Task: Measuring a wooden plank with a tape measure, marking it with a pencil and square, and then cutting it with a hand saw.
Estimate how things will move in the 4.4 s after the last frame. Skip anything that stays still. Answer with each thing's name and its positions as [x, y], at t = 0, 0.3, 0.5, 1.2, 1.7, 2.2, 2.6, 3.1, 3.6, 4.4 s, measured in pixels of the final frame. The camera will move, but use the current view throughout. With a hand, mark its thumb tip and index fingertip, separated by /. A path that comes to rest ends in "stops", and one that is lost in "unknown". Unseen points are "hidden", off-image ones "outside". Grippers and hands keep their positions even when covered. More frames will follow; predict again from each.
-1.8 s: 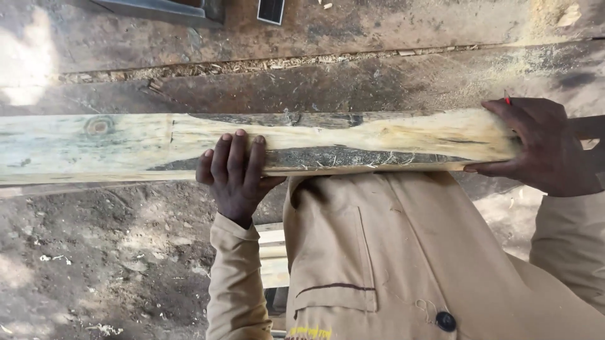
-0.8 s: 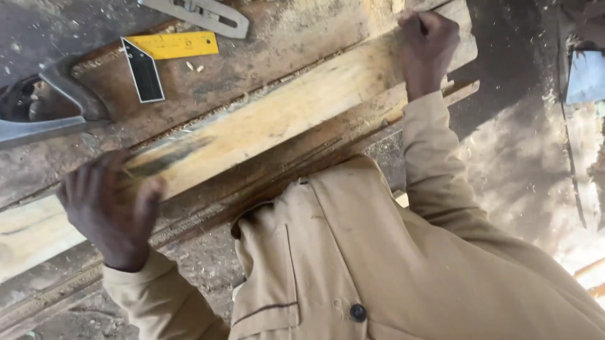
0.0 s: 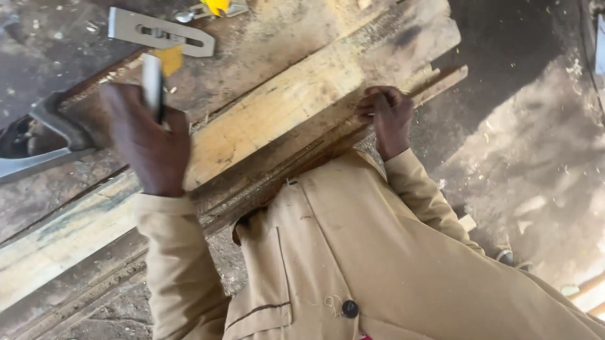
long pale wooden plank: [194, 162] [194, 162] [194, 162] [194, 162] [194, 162] [194, 162] [194, 162] [194, 162] [194, 162] [257, 143]
yellow and black try square: [161, 71] [277, 104] [283, 124] [278, 140] [301, 101] [305, 103] [305, 104] [303, 109] [301, 113] outside
red pencil: hidden hidden hidden [328, 134] [334, 104] [342, 66] [303, 65] hidden hidden hidden
left hand: [166, 109]/[145, 90] [309, 144]/[314, 139] [326, 152]/[316, 144] [306, 127]/[270, 109] [338, 136]/[290, 75] [323, 136]/[292, 76] [313, 141]/[287, 81] [311, 147]/[286, 90] [278, 171]/[250, 99] [333, 122]/[324, 97]
right hand: [372, 92]/[365, 92] [332, 121]/[316, 133] [326, 117]/[320, 129] [306, 143]/[306, 139] [316, 112]/[323, 135] [342, 68]/[338, 65] [304, 69]/[297, 57] [297, 71]/[298, 74] [304, 135]/[309, 141] outside

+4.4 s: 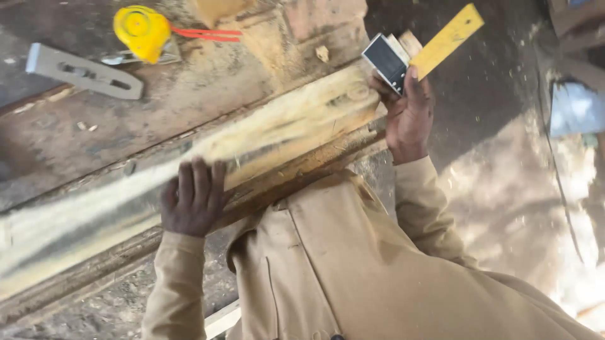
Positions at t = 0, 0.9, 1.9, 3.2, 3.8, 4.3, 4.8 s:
long pale wooden plank: [180, 184] [130, 162] [130, 162] [130, 162] [115, 155] [142, 183] [128, 207]
yellow and black try square: [423, 59] [260, 120] [261, 114] [283, 111] [363, 70] [359, 104] [242, 164]
left hand: [229, 184]/[216, 162] [279, 169]/[253, 104] [269, 148]/[260, 106] [287, 165]/[268, 113] [167, 185]/[142, 168] [134, 217]/[64, 192] [269, 207]/[232, 145]
right hand: [412, 72]/[402, 56] [264, 138]/[284, 153] [293, 133]/[294, 151] [296, 127]/[290, 122] [379, 96]/[377, 104] [345, 118]/[342, 121] [251, 195]/[271, 201]

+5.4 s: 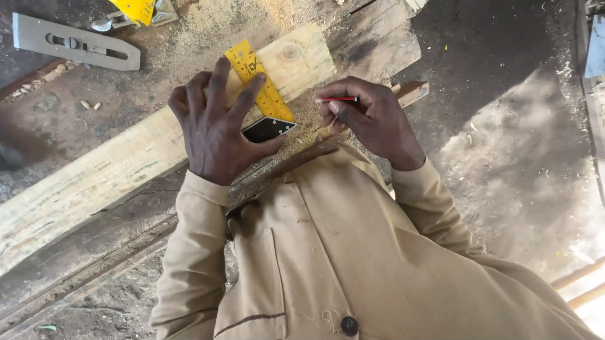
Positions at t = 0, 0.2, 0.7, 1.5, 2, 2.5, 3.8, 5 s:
long pale wooden plank: [147, 151] [147, 151] [147, 151] [29, 243] [68, 275] [96, 213] [193, 141] [193, 141]
yellow and black try square: [268, 97] [268, 99] [261, 102] outside [301, 80] outside [349, 57] [335, 46]
red pencil: [340, 99] [332, 83] hidden hidden hidden hidden hidden outside
left hand: [292, 133]/[259, 75] [288, 132]/[260, 77] [284, 141]/[254, 83] [176, 192]/[102, 162] [183, 223]/[107, 197] [206, 178]/[134, 144] [342, 106]/[341, 47] [346, 38]/[322, 7]
right hand: [330, 102]/[319, 101] [324, 84]/[312, 73] [291, 93]/[263, 74] [287, 24]/[300, 33] [310, 84]/[315, 78] [354, 7]/[366, 33] [351, 79]/[341, 99] outside

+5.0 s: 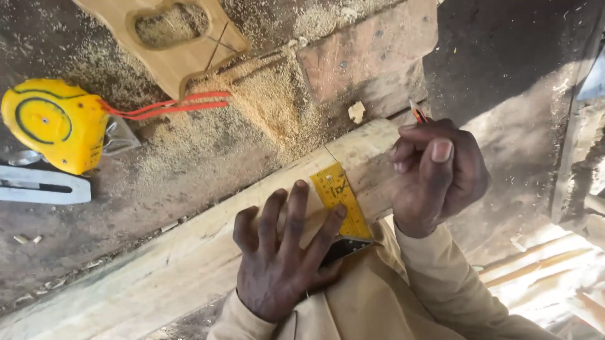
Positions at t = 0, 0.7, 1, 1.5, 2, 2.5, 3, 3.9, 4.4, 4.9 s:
long pale wooden plank: [180, 264] [180, 264] [180, 264] [180, 264] [180, 264] [180, 264] [230, 135] [217, 109] [221, 65] [221, 65]
yellow and black try square: [344, 210] [346, 228] [348, 245] outside outside outside [46, 259] hidden hidden hidden
red pencil: [418, 113] [385, 148] [347, 185] [290, 239] [147, 130] [183, 75] [183, 75] [183, 75] hidden hidden
hand saw with wooden handle: [170, 33] [170, 33] [170, 33] [170, 33] [170, 33] outside [516, 67] [554, 202] [537, 188] [561, 193]
left hand: [362, 250]/[337, 206] [336, 270]/[339, 222] [332, 275]/[336, 232] [173, 301]/[130, 321] [0, 263]/outside outside [226, 215]/[156, 199] [398, 158]/[388, 85] [443, 79]/[503, 5] [439, 77]/[496, 1]
right hand: [442, 141]/[408, 130] [407, 181]/[390, 154] [394, 273]/[374, 258] [289, 290]/[286, 266] [149, 158]/[157, 142] outside [445, 160]/[482, 135] [587, 312]/[577, 255] [585, 278]/[570, 241] [583, 256]/[588, 241]

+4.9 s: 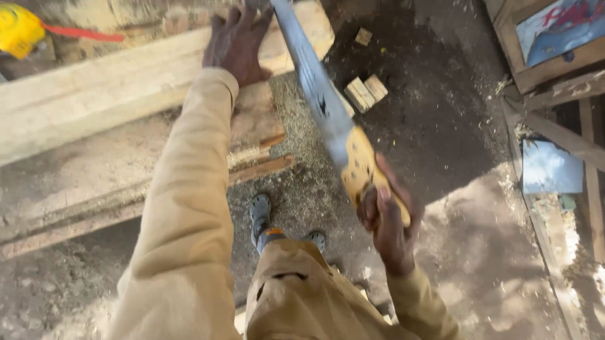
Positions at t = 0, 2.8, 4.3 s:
hand saw with wooden handle: [329, 113] [210, 24] [271, 133]
left hand: [269, 74]/[270, 6] [197, 52]/[160, 39] [197, 46]/[161, 27]
right hand: [385, 192]/[375, 166] [314, 60]/[301, 36] [353, 211]/[356, 181]

